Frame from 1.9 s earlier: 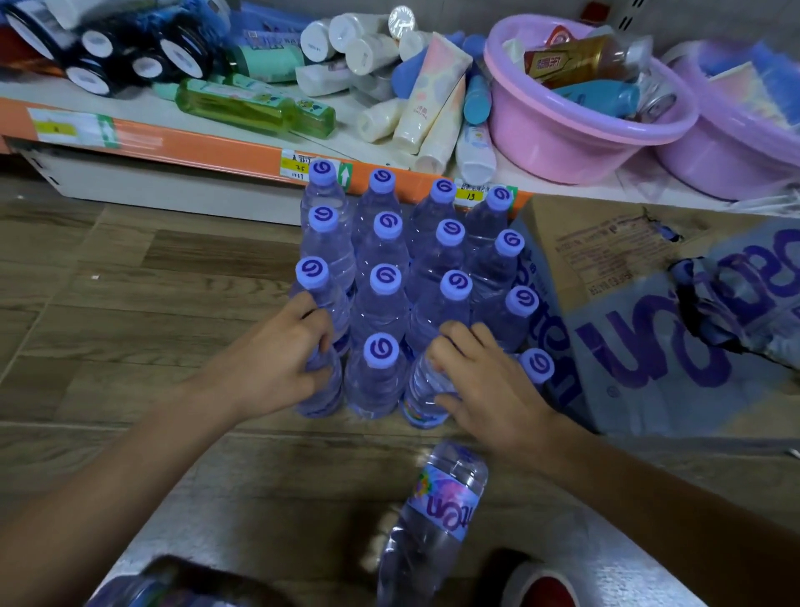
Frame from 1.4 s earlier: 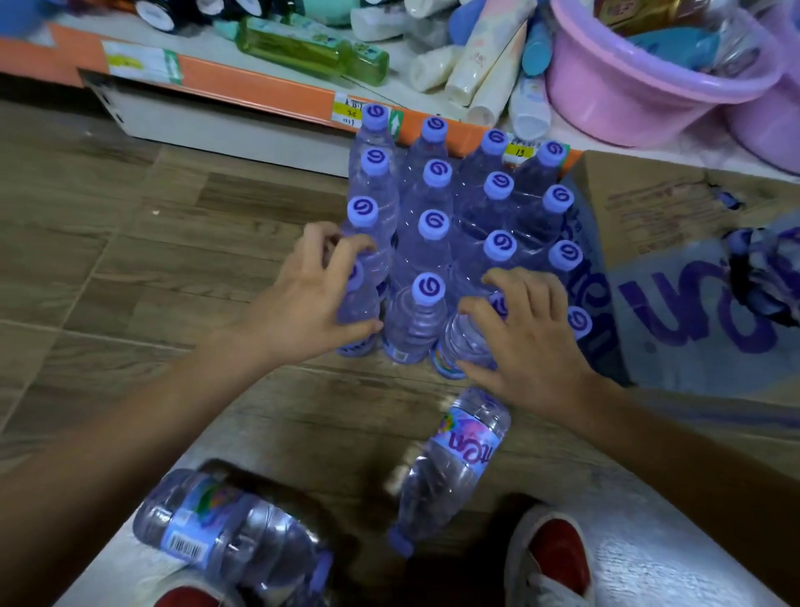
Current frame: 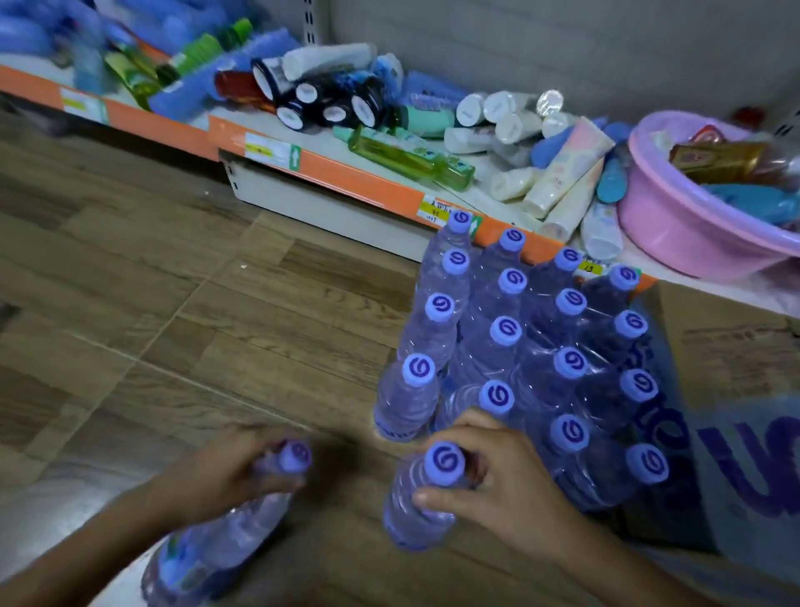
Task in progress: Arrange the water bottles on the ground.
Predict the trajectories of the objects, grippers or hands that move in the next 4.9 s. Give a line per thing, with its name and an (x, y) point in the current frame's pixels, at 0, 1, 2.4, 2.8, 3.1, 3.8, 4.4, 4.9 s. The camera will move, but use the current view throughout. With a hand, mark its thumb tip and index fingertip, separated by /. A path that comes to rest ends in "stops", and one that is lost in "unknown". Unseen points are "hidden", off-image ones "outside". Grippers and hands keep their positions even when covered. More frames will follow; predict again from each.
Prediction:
water bottle with blue cap: (422, 498) (400, 236) stops
water bottle with blue cap: (244, 513) (392, 290) (385, 284) stops
water bottle with blue cap: hidden hidden (308, 598) (314, 434) (296, 389) (264, 325) (228, 325) (280, 294)
water bottle with blue cap: hidden hidden outside outside outside outside outside (135, 329)
left hand: (318, 498)/(329, 457) (421, 266)/(417, 245) (268, 415)/(269, 399) (288, 395)/(295, 370) (268, 374)/(263, 338) outside (25, 333)/(8, 325) (201, 308)/(204, 282)
right hand: (411, 505)/(417, 447) (391, 222)/(402, 205) (303, 546)/(322, 464) (317, 503)/(307, 428) (330, 439)/(305, 382) (286, 374)/(289, 321) (257, 373)/(221, 313) (282, 255)/(284, 239)

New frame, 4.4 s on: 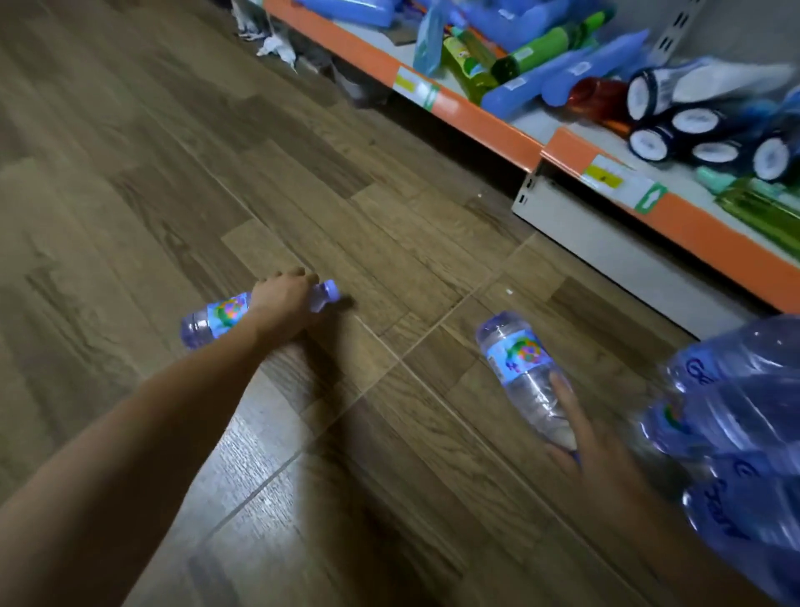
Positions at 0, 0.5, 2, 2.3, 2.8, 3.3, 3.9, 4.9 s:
water bottle with blue cap: (530, 379) (643, 387) (752, 462) stops
water bottle with blue cap: (250, 313) (588, 434) (659, 493) stops
left hand: (325, 301)/(311, 287) (611, 404)/(591, 356) outside outside outside outside outside outside
right hand: (541, 445)/(556, 379) (689, 350)/(682, 325) outside outside outside unknown

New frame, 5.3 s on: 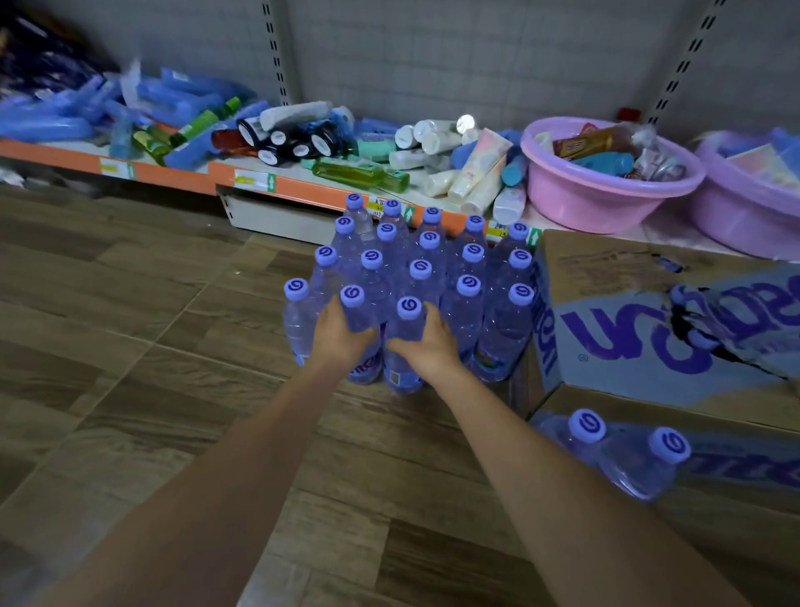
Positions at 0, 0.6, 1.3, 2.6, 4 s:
water bottle with blue cap: (360, 335) (374, 366) (783, 444) (693, 507) (669, 491)
water bottle with blue cap: (302, 323) (302, 323) (302, 323) (302, 323) (311, 365)
water bottle with blue cap: (405, 347) (422, 378) outside (787, 514) hidden
left hand: (373, 326)/(357, 296) (401, 370)/(373, 334) outside outside (332, 364)/(309, 339)
right hand: (384, 337)/(422, 301) (398, 373)/(427, 336) outside (783, 494)/outside (481, 343)/(514, 319)

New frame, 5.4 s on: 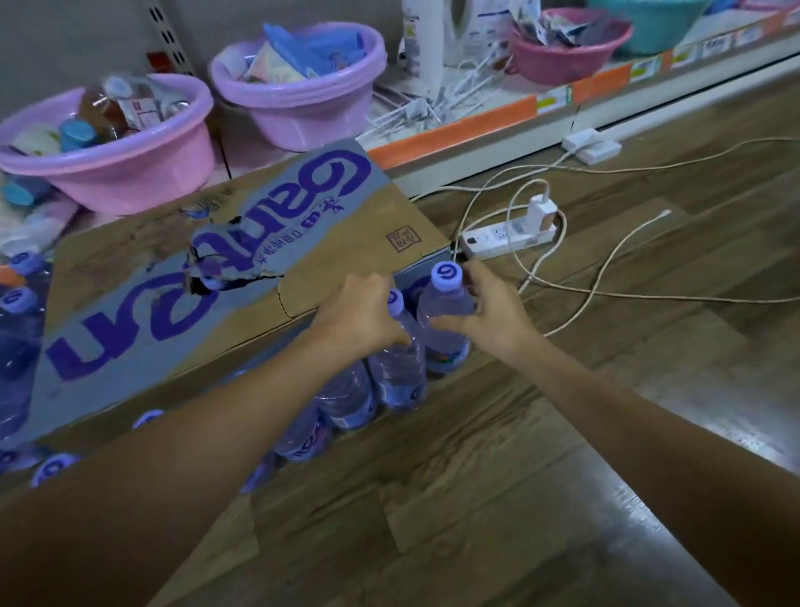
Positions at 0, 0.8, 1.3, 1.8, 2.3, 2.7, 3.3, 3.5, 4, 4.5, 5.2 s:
water bottle with blue cap: (445, 319) (427, 333) stops
water bottle with blue cap: outside outside outside outside (26, 487) (21, 514) outside outside (101, 600) (146, 562) (146, 566)
water bottle with blue cap: (20, 412) (20, 412) (20, 412) (2, 452) outside outside outside (200, 538) (200, 537) (218, 518) hidden
left hand: (410, 344)/(387, 310) (69, 261)/(60, 239) outside outside outside (80, 524)/(106, 482) outside/(3, 569) outside outside/(95, 544) (156, 594)/(124, 510) outside
right hand: (429, 322)/(447, 282) (312, 259)/(312, 234) outside outside outside outside outside/(55, 599) (100, 602)/(175, 488) (138, 593)/(168, 496) (170, 567)/(186, 478) outside

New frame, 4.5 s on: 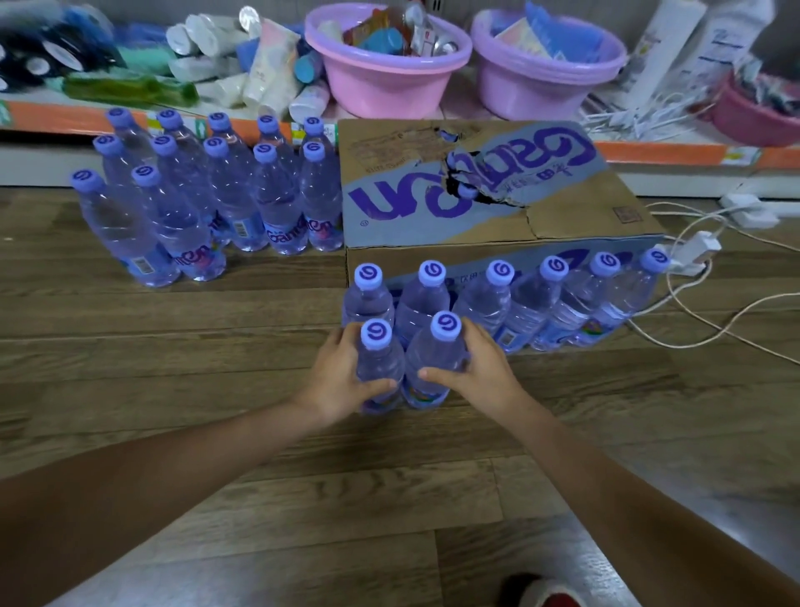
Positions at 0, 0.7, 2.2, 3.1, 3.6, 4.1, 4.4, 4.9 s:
water bottle with blue cap: (125, 230) (125, 230) (249, 202) (496, 349) (498, 367) stops
water bottle with blue cap: (180, 225) (180, 225) (391, 133) (550, 348) (546, 361) stops
water bottle with blue cap: (279, 200) (279, 200) (279, 200) (279, 200) (279, 200) (279, 200) (278, 197) (275, 218)
water bottle with blue cap: (321, 198) (321, 198) (321, 198) (321, 198) (321, 198) (321, 198) (314, 193) (307, 206)
left hand: (401, 385)/(377, 325) (123, 233)/(101, 228) (256, 219)/(258, 159) (530, 353)/(487, 323) (599, 241)/(561, 190) (248, 175)/(233, 176) (283, 180)/(268, 164) (277, 216)/(261, 192)
right hand: (417, 371)/(433, 320) (180, 186)/(190, 192) (375, 137)/(391, 61) (547, 349)/(566, 307) (583, 261)/(596, 213) (305, 174)/(311, 165) (295, 169)/(336, 159) (293, 199)/(318, 179)

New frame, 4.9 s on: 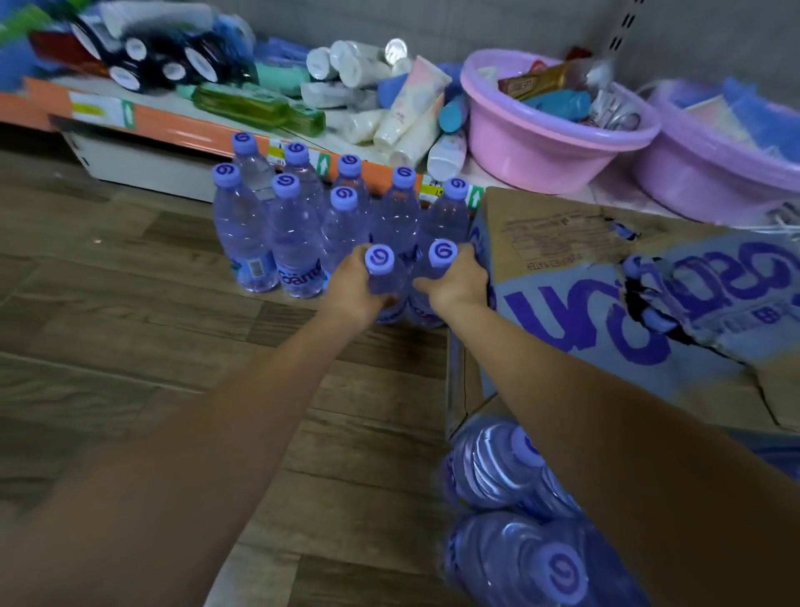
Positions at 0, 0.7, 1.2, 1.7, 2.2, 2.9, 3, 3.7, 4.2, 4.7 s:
water bottle with blue cap: (384, 285) (422, 343) outside outside outside outside stops
water bottle with blue cap: (431, 285) (590, 340) outside outside outside outside stops
water bottle with blue cap: (296, 237) (296, 237) (296, 237) (296, 237) (296, 237) (296, 237) (296, 237) (297, 237) (295, 298) (389, 599)
water bottle with blue cap: (344, 232) (344, 232) (344, 232) (344, 232) (344, 232) (344, 232) (344, 232) (348, 248) (360, 309) (635, 379)
left hand: (394, 292)/(380, 258) (548, 355)/(459, 246) outside outside outside outside (709, 323)/(670, 306) (303, 230)/(280, 197) (312, 314)/(303, 266) outside/(430, 550)
right hand: (418, 276)/(451, 255) (599, 288)/(610, 260) unknown

